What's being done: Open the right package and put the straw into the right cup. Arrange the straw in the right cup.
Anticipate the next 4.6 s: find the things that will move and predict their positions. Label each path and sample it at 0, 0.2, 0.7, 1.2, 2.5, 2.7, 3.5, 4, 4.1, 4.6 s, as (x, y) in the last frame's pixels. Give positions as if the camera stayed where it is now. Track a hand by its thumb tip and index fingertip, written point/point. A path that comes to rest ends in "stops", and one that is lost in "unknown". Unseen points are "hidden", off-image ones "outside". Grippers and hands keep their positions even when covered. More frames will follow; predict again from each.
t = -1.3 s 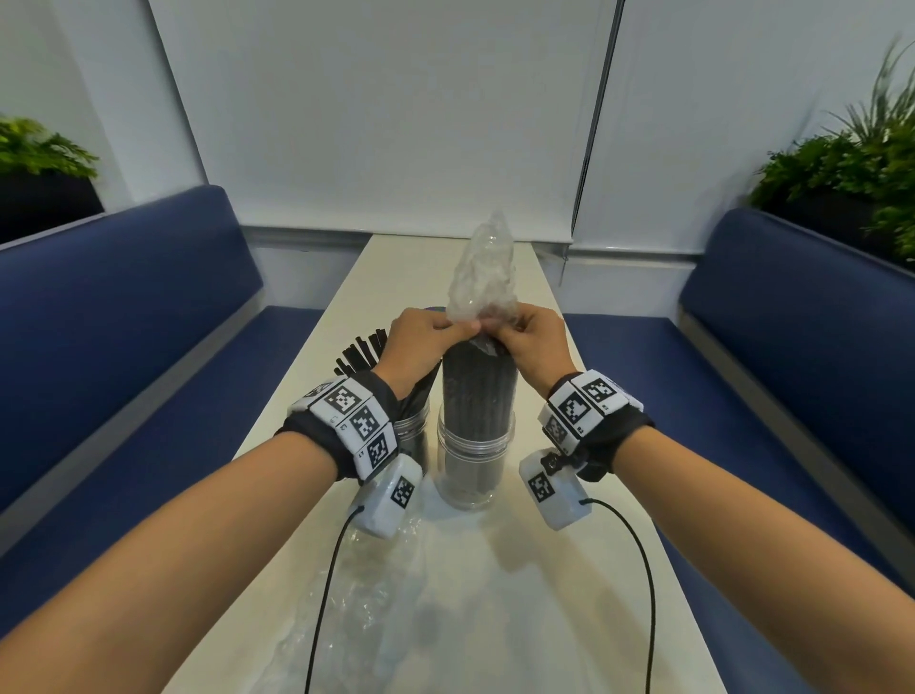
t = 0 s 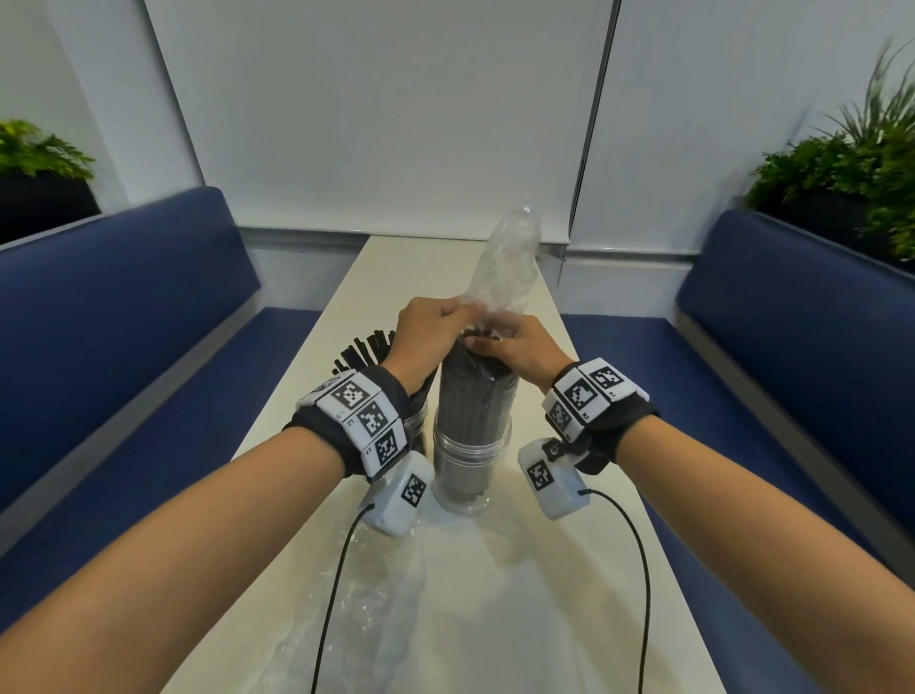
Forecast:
clear plastic straw bag: (500, 279) (500, 273) (493, 285) (483, 297) (515, 274) (523, 236) (417, 550) (406, 601) (405, 603) (420, 587)
bundle of black straws: (475, 408) (473, 409) (475, 412) (490, 404) stops
left hand: (482, 303)/(481, 315) (478, 290)/(483, 302) (484, 346)/(484, 333) (481, 319)/(461, 348) (483, 269)/(497, 278) (487, 229)/(502, 242) (384, 510)/(417, 444) (365, 599)/(398, 570) (361, 581)/(396, 549) (480, 412)/(481, 295)
right hand: (461, 338)/(461, 330) (462, 331)/(463, 319) (464, 315)/(466, 308) (495, 320)/(498, 329) (541, 274)/(529, 273) (549, 236)/(536, 238) (447, 443)/(428, 442) (434, 620)/(400, 605) (435, 612)/(396, 583) (489, 397)/(553, 316)

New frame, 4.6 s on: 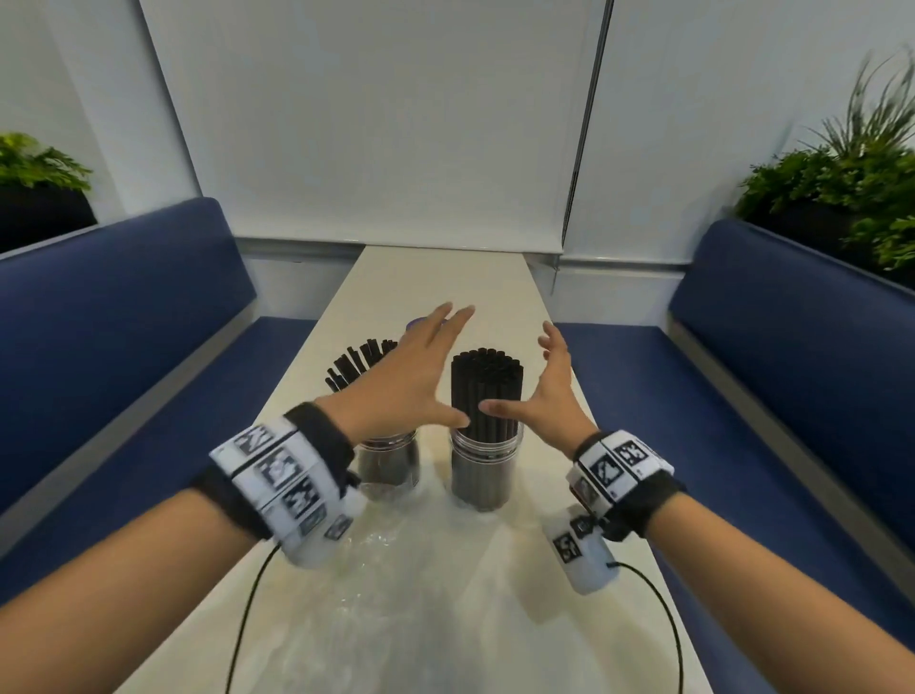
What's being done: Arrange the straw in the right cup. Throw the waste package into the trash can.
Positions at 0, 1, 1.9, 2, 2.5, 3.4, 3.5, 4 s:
clear plastic straw bag: (407, 601) (407, 601) (407, 601) (407, 601) (407, 601) (375, 593) (373, 594) (321, 485)
clear plastic straw bag: (343, 594) (343, 594) (343, 594) (343, 594) (343, 594) (329, 618) (328, 621) (286, 518)
left hand: (470, 420)/(470, 305) (471, 420)/(476, 312) (478, 400)/(466, 313) (470, 380)/(453, 304) (315, 520)/(310, 512) (316, 501)/(354, 519) (319, 494)/(346, 524) (285, 517)/(334, 492)
right hand: (479, 405)/(542, 325) (489, 410)/(525, 337) (499, 407)/(543, 329) (505, 412)/(555, 329) (422, 563)/(442, 533) (323, 578)/(328, 511) (338, 546)/(344, 510) (308, 512)/(331, 500)

